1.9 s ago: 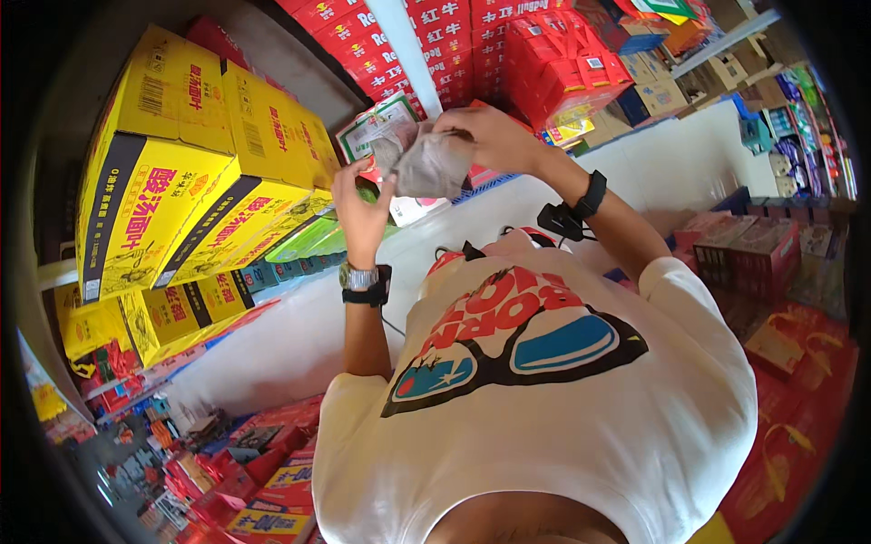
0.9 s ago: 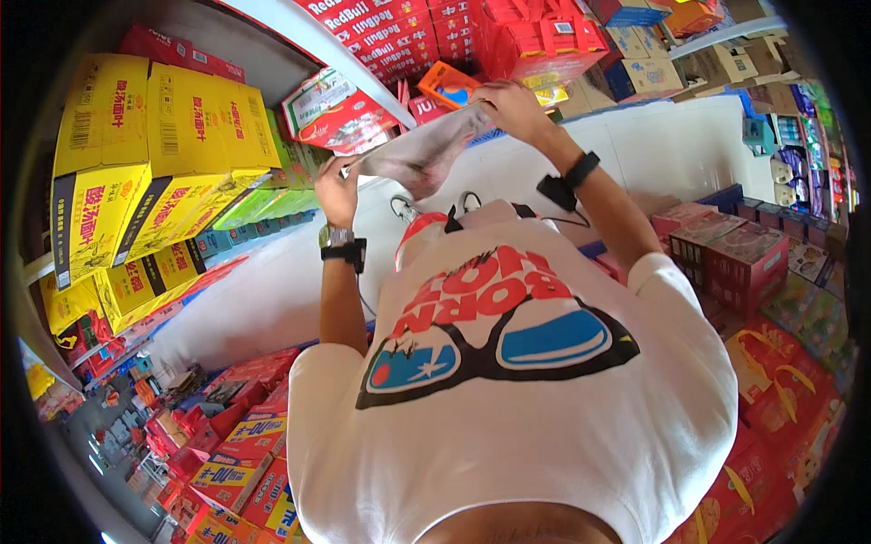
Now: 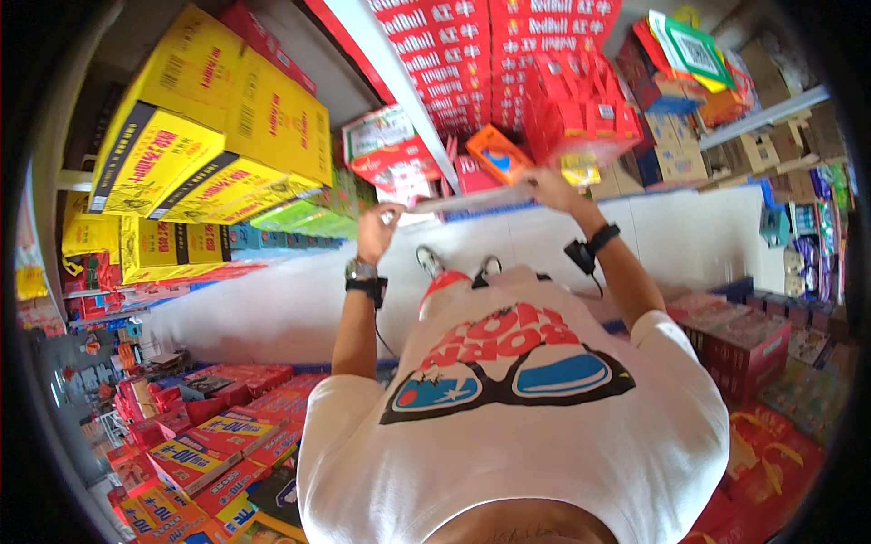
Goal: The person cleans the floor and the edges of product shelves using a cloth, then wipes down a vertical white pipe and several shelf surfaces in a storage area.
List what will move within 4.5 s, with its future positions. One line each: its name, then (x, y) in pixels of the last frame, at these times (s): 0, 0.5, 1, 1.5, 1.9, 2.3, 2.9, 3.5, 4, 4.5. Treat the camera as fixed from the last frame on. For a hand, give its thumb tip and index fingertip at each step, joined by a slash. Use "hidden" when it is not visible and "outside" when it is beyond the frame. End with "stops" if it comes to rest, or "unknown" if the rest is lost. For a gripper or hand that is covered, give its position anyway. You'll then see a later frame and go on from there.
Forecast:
gray cloth with red print: (465, 203) outside (354, 31) (402, 85) (406, 78) outside (356, 11) (407, 84) (428, 90) (444, 125)
left hand: (401, 211)/(402, 207) (203, 52)/(190, 46) (331, 151)/(337, 148) (339, 148)/(346, 144) (348, 129)/(356, 125) (359, 109)/(367, 104) (413, 143)/(408, 130) (444, 189)/(441, 180) (436, 188)/(437, 180) (419, 182)/(420, 177)
right hand: (521, 186)/(517, 184) outside (335, 26)/(350, 8) (384, 82)/(402, 68) (394, 59)/(405, 43) outside outside (399, 74)/(406, 54) (409, 70)/(419, 52) (445, 128)/(447, 100)

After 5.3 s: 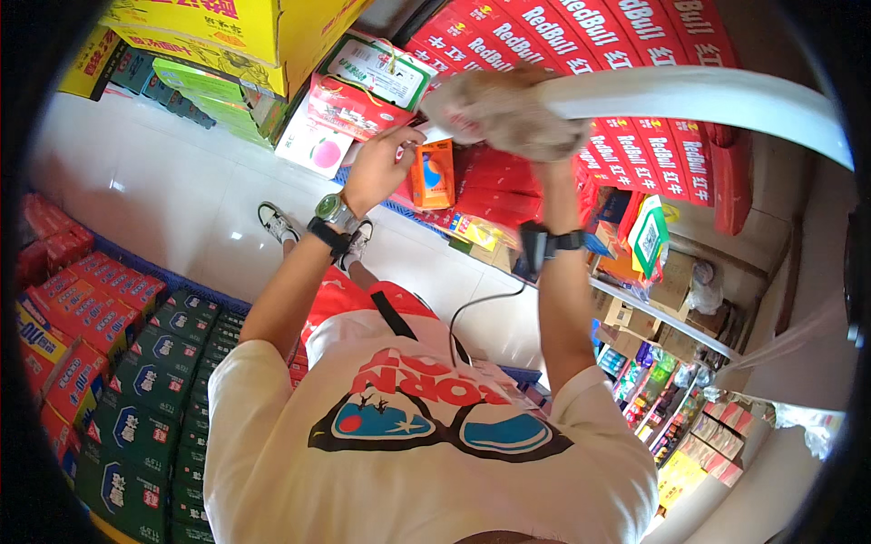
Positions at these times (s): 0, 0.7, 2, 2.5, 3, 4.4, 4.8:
gray cloth with red print: (506, 112) (580, 102) (745, 118) (785, 125) (794, 129) (460, 119) (440, 126)
left hand: (408, 146)/(420, 135) (413, 189)/(422, 182) (712, 161)/(729, 125) (804, 128)/(814, 106) (816, 138)/(822, 130) (507, 126)/(501, 97) (476, 129)/(470, 106)
right hand: (568, 108)/(579, 96) (598, 91)/(666, 104) (760, 125)/(763, 117) (647, 222)/(647, 203) (638, 218)/(631, 200) unknown

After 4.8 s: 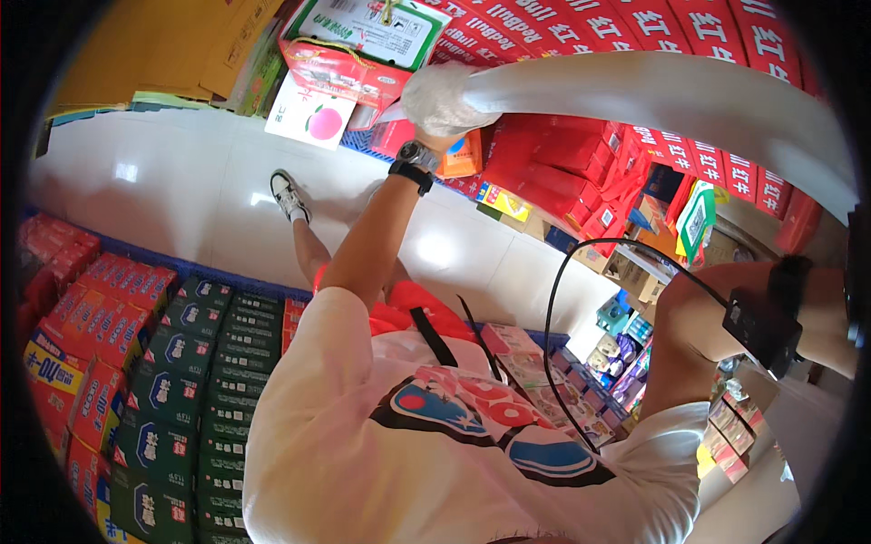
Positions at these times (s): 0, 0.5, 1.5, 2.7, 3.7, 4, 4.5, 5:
gray cloth with red print: (442, 98) (433, 108) (459, 103) (478, 118) (458, 106) (403, 119) (720, 132) (583, 158)
left hand: (497, 100)/(486, 67) (487, 114)/(480, 77) (490, 53)/(513, 56) (513, 115)/(504, 87) (530, 95)/(511, 74) (459, 97)/(443, 86) (773, 185)/(771, 134) (651, 96)/(645, 65)

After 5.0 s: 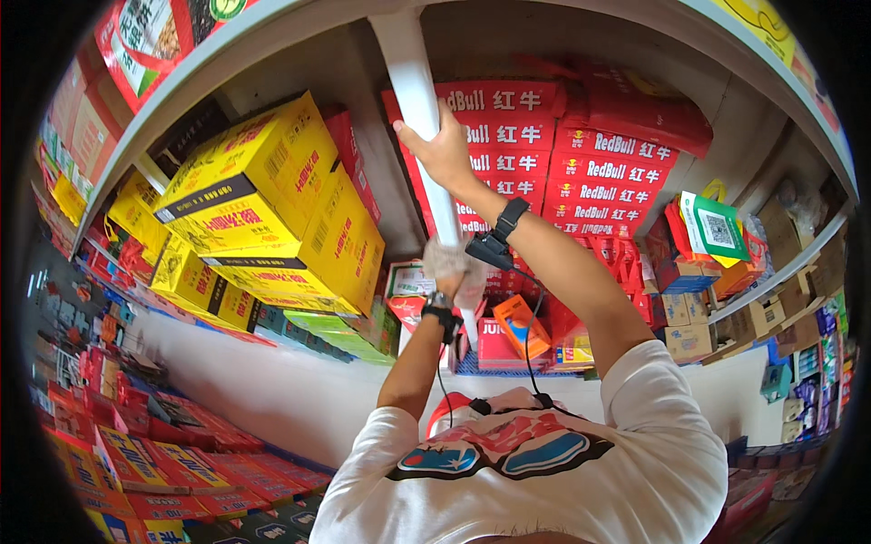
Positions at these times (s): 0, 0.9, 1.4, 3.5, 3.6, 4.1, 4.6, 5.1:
gray cloth with red print: (453, 268) (421, 106) (431, 207) (441, 295) (436, 297) (439, 254) (570, 254) (730, 156)
left hand: (452, 236)/(441, 233) (399, 56)/(404, 51) (426, 126)/(423, 114) (450, 282)/(435, 272) (451, 284)/(433, 268) (485, 261)/(464, 218) (569, 295)/(572, 255) (459, 323)/(471, 301)
right hand: (381, 122)/(404, 108) (458, 214)/(459, 196) (421, 248)/(431, 234) (400, 88)/(402, 83) (391, 100)/(402, 95) (517, 265)/(509, 265) (617, 246)/(595, 223) (717, 146)/(712, 130)

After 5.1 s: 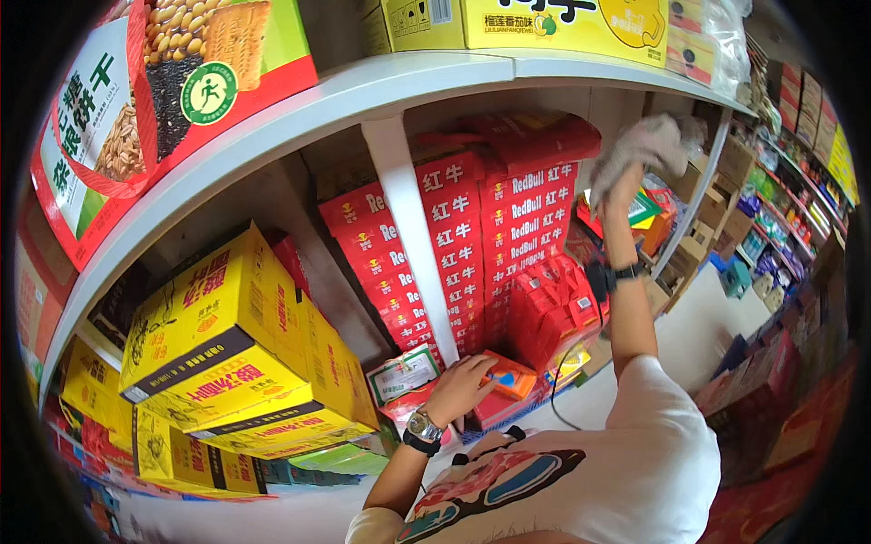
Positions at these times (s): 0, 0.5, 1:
gray cloth with red print: (642, 152) (523, 118) (560, 131)
left hand: (496, 382)/(495, 360) (452, 364)/(454, 343) (450, 294)/(425, 271)
right hand: (632, 151)/(622, 140) (509, 126)/(523, 105) (571, 122)/(568, 102)

